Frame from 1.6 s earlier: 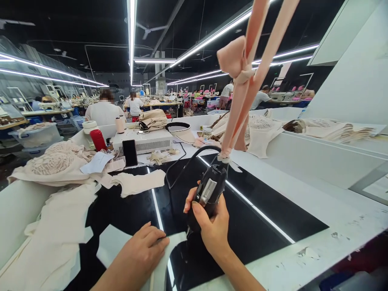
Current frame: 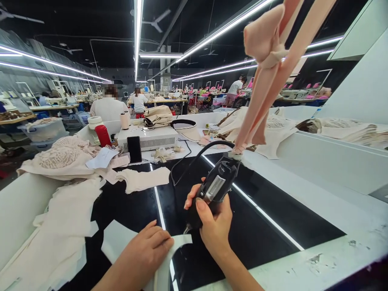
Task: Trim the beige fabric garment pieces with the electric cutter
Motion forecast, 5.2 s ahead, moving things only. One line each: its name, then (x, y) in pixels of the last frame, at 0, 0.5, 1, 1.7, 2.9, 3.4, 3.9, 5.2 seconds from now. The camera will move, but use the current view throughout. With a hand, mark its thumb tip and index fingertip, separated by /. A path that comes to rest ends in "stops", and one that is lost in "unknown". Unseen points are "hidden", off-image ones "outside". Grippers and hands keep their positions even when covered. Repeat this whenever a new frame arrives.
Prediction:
black electric cutter: (213, 189) (208, 191) (217, 190) (213, 201) (215, 199) (216, 212) (217, 215) (233, 223)
pale curved fabric piece: (127, 241) (127, 242) (126, 241) (126, 242) (125, 245) (131, 235) (136, 227) (150, 230)
right hand: (193, 194)/(200, 188) (189, 196)/(196, 190) (197, 194)/(204, 188) (195, 205)/(199, 196) (195, 203)/(202, 198) (194, 226)/(207, 215) (198, 224)/(207, 215) (206, 227)/(213, 216)

